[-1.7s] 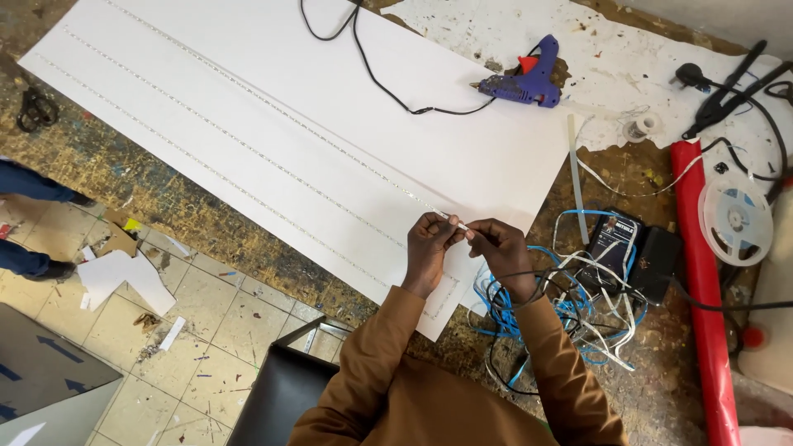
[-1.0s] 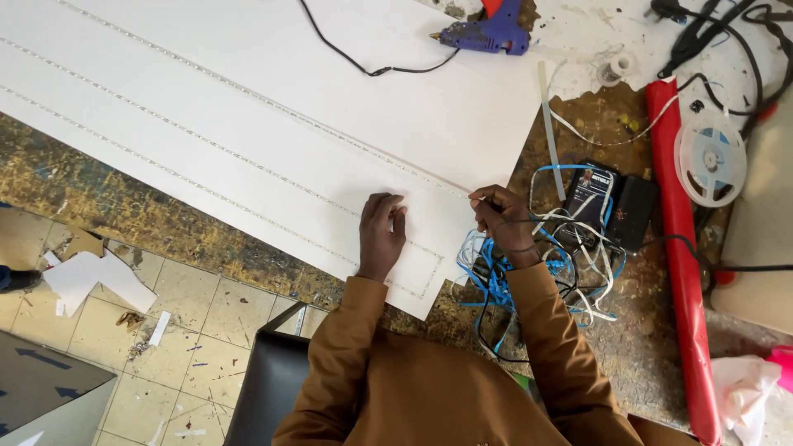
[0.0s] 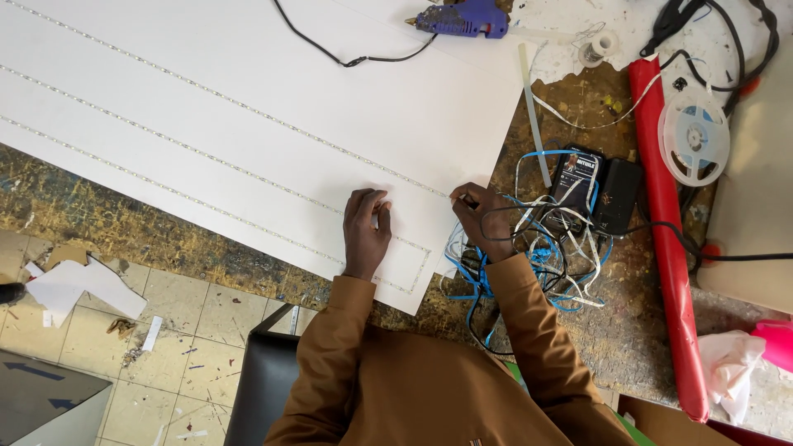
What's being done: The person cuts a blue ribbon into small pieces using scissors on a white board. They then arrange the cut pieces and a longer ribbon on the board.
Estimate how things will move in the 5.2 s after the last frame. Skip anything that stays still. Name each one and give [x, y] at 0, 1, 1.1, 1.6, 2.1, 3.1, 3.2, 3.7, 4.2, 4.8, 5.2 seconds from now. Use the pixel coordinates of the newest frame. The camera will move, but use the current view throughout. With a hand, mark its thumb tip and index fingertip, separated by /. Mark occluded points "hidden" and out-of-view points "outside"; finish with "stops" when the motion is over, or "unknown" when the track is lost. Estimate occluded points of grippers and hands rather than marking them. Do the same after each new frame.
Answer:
LED strip with blue ribbon backing: [527, 251] [521, 255] [521, 256] [515, 254] [514, 255] [511, 254] [511, 254] [507, 261] [506, 257] [504, 242] [518, 245]
white board with LED rows: [229, 142] [229, 142] [229, 142] [229, 142] [229, 142] [229, 142] [229, 142] [229, 142] [229, 142] [212, 135] [214, 138]
left hand: [385, 202]/[387, 194] [454, 227]/[455, 195] [452, 224]/[455, 196] [446, 197]/[450, 199] [449, 202]/[452, 198] [440, 209]/[451, 200] [439, 210]/[451, 200] [450, 207]/[450, 188] [448, 234]/[440, 206] [405, 205]/[411, 196] [410, 210]/[414, 199]
right hand: [457, 200]/[451, 199] [467, 193]/[462, 190] [469, 197]/[462, 194] [467, 190]/[462, 190] [458, 181]/[453, 181] [460, 176]/[454, 178] [460, 177]/[454, 177] [470, 202]/[468, 181] [501, 176]/[492, 170] [489, 166]/[483, 157] [440, 208]/[445, 200]

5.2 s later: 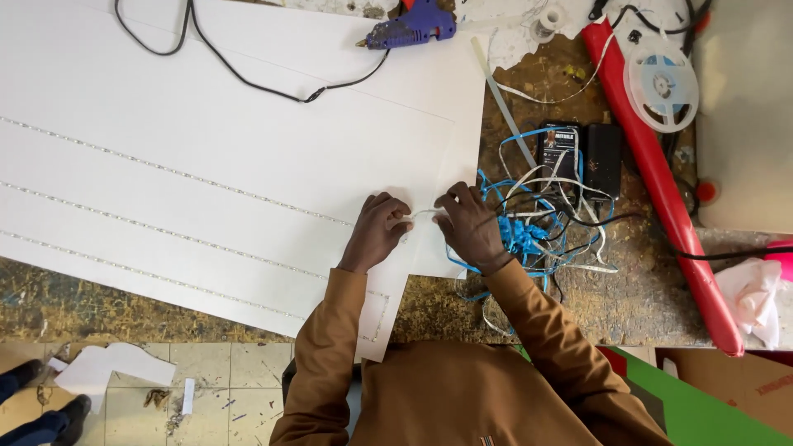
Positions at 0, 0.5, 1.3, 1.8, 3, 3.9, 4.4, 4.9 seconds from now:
LED strip with blue ribbon backing: [520, 233] [503, 233] [521, 225] [524, 224] [519, 235] [507, 245] [514, 242] [523, 236]
black power adapter cable: [607, 221] [607, 221] [607, 221] [607, 221] [607, 221] [607, 221] [607, 221] [645, 312]
left hand: [408, 225]/[408, 213] [410, 224]/[408, 213] [408, 225]/[414, 219] [412, 210]/[417, 195] [411, 207]/[417, 194] [427, 207]/[427, 184] [415, 162]/[411, 169] [389, 143]/[388, 150]
right hand: [437, 215]/[439, 207] [430, 187]/[430, 187] [420, 177]/[421, 181] [422, 175]/[420, 178] [442, 190]/[439, 187] [489, 197]/[476, 191] [506, 215]/[500, 206] [567, 237]/[559, 217]

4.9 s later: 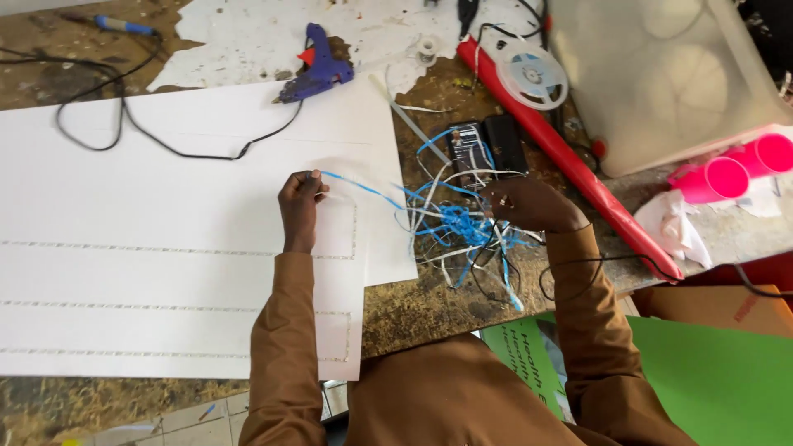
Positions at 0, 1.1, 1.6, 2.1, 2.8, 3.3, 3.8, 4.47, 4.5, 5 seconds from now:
LED strip with blue ribbon backing: [458, 223] [382, 181] [390, 189] [228, 192] [196, 200] [205, 204] [211, 202] [190, 207] [190, 205] [176, 206]
white board with LED rows: [183, 258] [183, 258] [183, 258] [183, 258] [183, 258] [183, 258] [183, 258] [159, 267] [160, 264] [148, 262]
black power adapter cable: [582, 260] [653, 294] [514, 257] stops
left hand: [318, 172]/[319, 179] [351, 159]/[349, 153] [424, 238]/[428, 190] [133, 179]/[118, 181] [353, 228]/[358, 190] [357, 222]/[356, 227] [212, 161]/[219, 162] [282, 210]/[293, 193] [276, 211]/[290, 197] [264, 243]/[263, 208]
right hand: [491, 210]/[481, 196] [546, 236]/[542, 228] [467, 210]/[463, 190] [454, 187]/[448, 177] [366, 212]/[358, 213] [423, 193]/[438, 184] [442, 190]/[465, 169] [335, 233]/[334, 219] [335, 234]/[334, 221] [306, 237]/[313, 212]

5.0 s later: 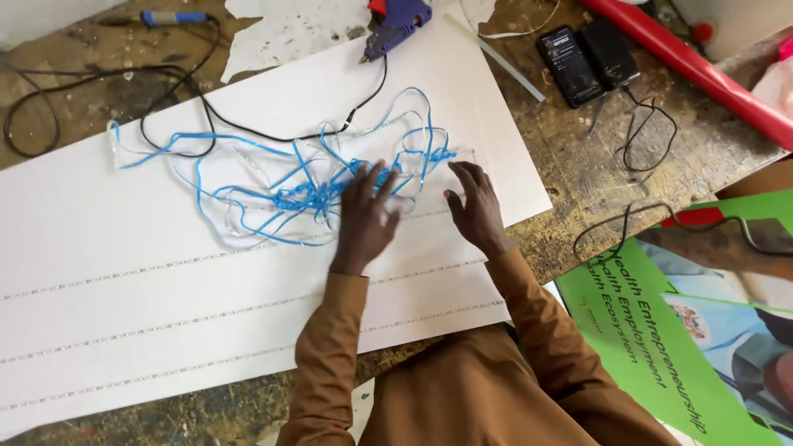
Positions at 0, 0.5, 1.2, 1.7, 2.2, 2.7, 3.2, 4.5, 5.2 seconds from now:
LED strip with blue ribbon backing: [310, 192] [309, 185] [279, 182] [255, 186] [268, 178] [270, 177] [267, 172] [272, 174] [269, 179]
left hand: [398, 209]/[398, 172] [299, 157]/[299, 160] [334, 190]/[345, 178] [208, 219]/[199, 158] [451, 180]/[448, 129] [463, 140]/[457, 147] [454, 140]/[438, 162] [451, 148]/[435, 166] [376, 197]/[373, 195]
right hand: [447, 191]/[448, 164] [440, 174]/[439, 173] [416, 204]/[405, 183] [436, 174]/[435, 144] [476, 164]/[487, 139] [457, 156]/[463, 141] [468, 149]/[466, 148] [476, 157]/[471, 157] [429, 175]/[422, 169]

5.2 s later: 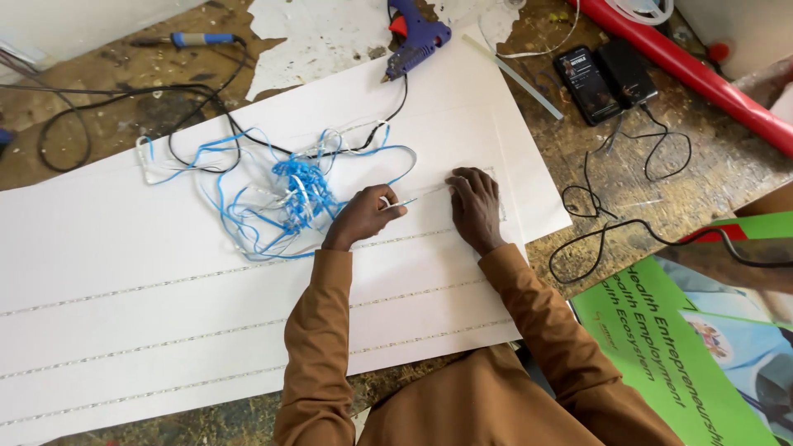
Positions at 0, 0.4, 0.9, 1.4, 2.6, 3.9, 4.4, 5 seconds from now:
LED strip with blue ribbon backing: [297, 192] [276, 192] [212, 220] [205, 239] [209, 243] [268, 249] [252, 250] [99, 210]
white board with LED rows: [263, 273] [263, 273] [263, 273] [263, 273] [292, 253] [307, 275] [298, 274] [304, 266]
left hand: [402, 211]/[397, 208] [334, 209]/[329, 210] [170, 171]/[159, 182] [418, 217]/[411, 176] [377, 202]/[373, 210] [66, 278]/[77, 273] [359, 260]/[362, 240] [170, 267]/[170, 245]
right hand: [453, 189]/[447, 183] [454, 187]/[447, 184] [449, 184]/[450, 181] [444, 189]/[449, 185] [496, 198]/[515, 181] [425, 234]/[420, 209] [372, 254]/[361, 236] [377, 242]/[365, 237]

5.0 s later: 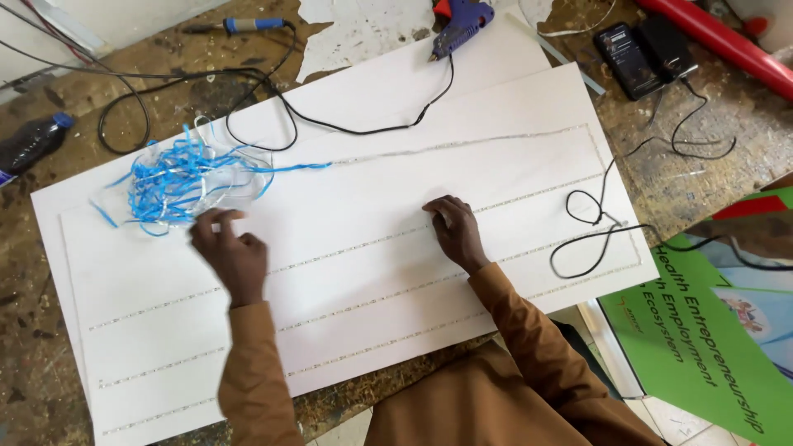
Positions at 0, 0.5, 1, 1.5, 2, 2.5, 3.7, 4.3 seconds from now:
LED strip with blue ribbon backing: [180, 183] [180, 185] [195, 179] [193, 179] [188, 181] [190, 179] [186, 177] [179, 187]
left hand: [240, 240]/[243, 217] [380, 173]/[375, 157] [392, 193]/[378, 185] [395, 195]/[390, 185] [386, 203]/[388, 199] [393, 206]/[385, 208] [368, 203]/[360, 207] [326, 216]/[325, 233]
right hand: [434, 215]/[424, 210] [416, 211]/[407, 205] [417, 209]/[409, 206] [418, 207]/[411, 203] [419, 200]/[420, 187] [417, 206]/[413, 202] [421, 205]/[414, 199] [412, 209]/[400, 198]

